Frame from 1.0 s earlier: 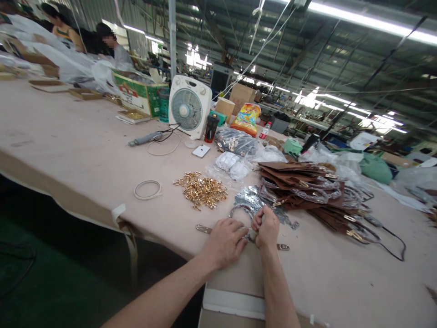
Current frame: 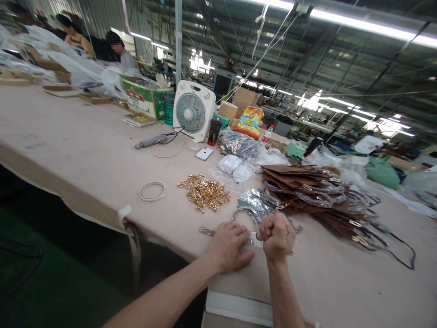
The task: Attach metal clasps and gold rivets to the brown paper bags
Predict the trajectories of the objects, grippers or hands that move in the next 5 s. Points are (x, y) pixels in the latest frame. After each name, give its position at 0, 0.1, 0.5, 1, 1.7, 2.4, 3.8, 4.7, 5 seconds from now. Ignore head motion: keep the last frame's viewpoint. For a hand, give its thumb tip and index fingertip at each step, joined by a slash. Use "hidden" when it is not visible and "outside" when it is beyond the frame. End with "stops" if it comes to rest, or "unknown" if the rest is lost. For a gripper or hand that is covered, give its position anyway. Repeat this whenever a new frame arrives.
small gray cylindrical tool: (264, 236) (259, 237) (269, 244) (253, 244) (252, 233) hidden (246, 244) (229, 238) (229, 226)
left hand: (254, 256)/(254, 237) (255, 256)/(254, 236) (256, 260)/(254, 236) (254, 258)/(252, 240) (256, 259)/(252, 236) (255, 257)/(249, 239) (224, 241)/(230, 231) (221, 238)/(229, 229) (221, 238)/(229, 227)
right hand: (274, 217)/(270, 232) (275, 218)/(270, 233) (281, 230)/(274, 242) (263, 230)/(258, 245) (261, 209)/(258, 222) (257, 215)/(255, 232) (259, 226)/(253, 236) (244, 221)/(237, 232) (240, 204)/(236, 216)

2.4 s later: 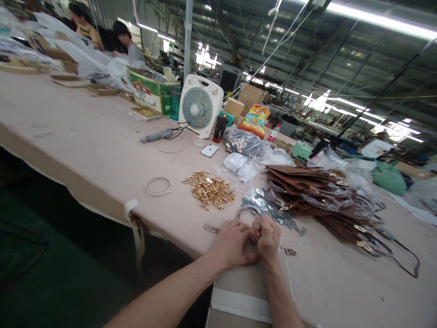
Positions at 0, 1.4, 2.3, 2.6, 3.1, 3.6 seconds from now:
small gray cylindrical tool: hidden (253, 245) (236, 237) (236, 226) (244, 231) hidden
left hand: (260, 258)/(255, 240) (229, 240)/(235, 230) (226, 237)/(234, 228) (226, 237)/(234, 226) (227, 236)/(234, 228) (230, 235)/(235, 232)
right hand: (266, 217)/(263, 234) (268, 227)/(261, 237) (252, 221)/(244, 233) (248, 204)/(243, 216) (255, 217)/(248, 230) unknown

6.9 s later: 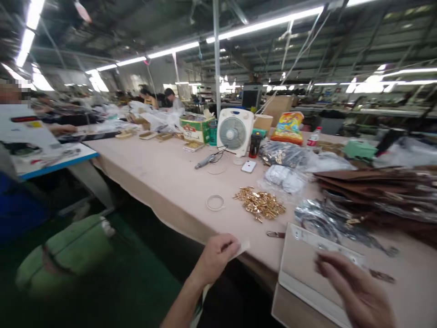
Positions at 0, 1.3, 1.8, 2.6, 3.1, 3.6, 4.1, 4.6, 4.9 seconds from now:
masking tape roll with loose strip: (203, 293) (241, 296) (249, 287) (259, 276) (243, 298) (259, 273) (209, 284) (212, 283) (243, 283)
left hand: (238, 244)/(238, 253) (266, 252)/(264, 261) unknown
right hand: (310, 269)/(305, 257) (289, 313)/(281, 312) (391, 258)/(385, 264) (360, 256)/(361, 262) (351, 257)/(347, 250) unknown

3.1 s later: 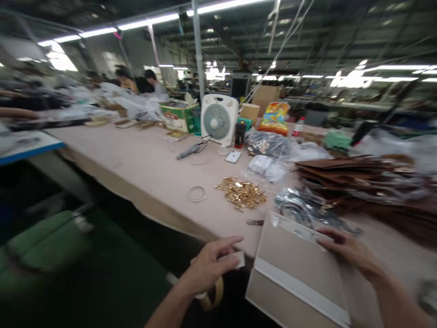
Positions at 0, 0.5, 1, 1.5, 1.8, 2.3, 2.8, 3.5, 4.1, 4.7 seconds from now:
masking tape roll with loose strip: (210, 292) (224, 268) (171, 284) (173, 283) (212, 276) (214, 286) (212, 283) (207, 285) (196, 295) (153, 308)
left hand: (239, 262)/(241, 243) (217, 270)/(230, 233) (222, 273)/(234, 237) (232, 269)/(241, 276) (225, 244)/(226, 249) (229, 256)/(231, 260) (227, 253)/(231, 258) (225, 250)/(223, 228) (219, 266)/(222, 235) (221, 278)/(231, 242)

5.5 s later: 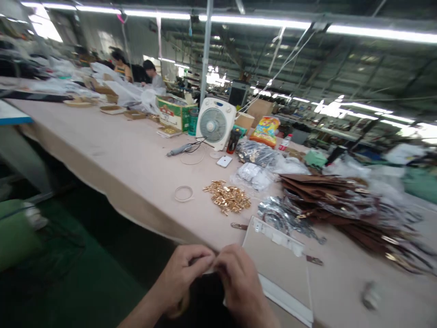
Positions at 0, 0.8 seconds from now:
masking tape roll with loose strip: (178, 304) (169, 285)
left hand: (215, 255)/(215, 267) (196, 240)/(199, 238)
right hand: (220, 270)/(212, 274) (262, 220)/(261, 226)

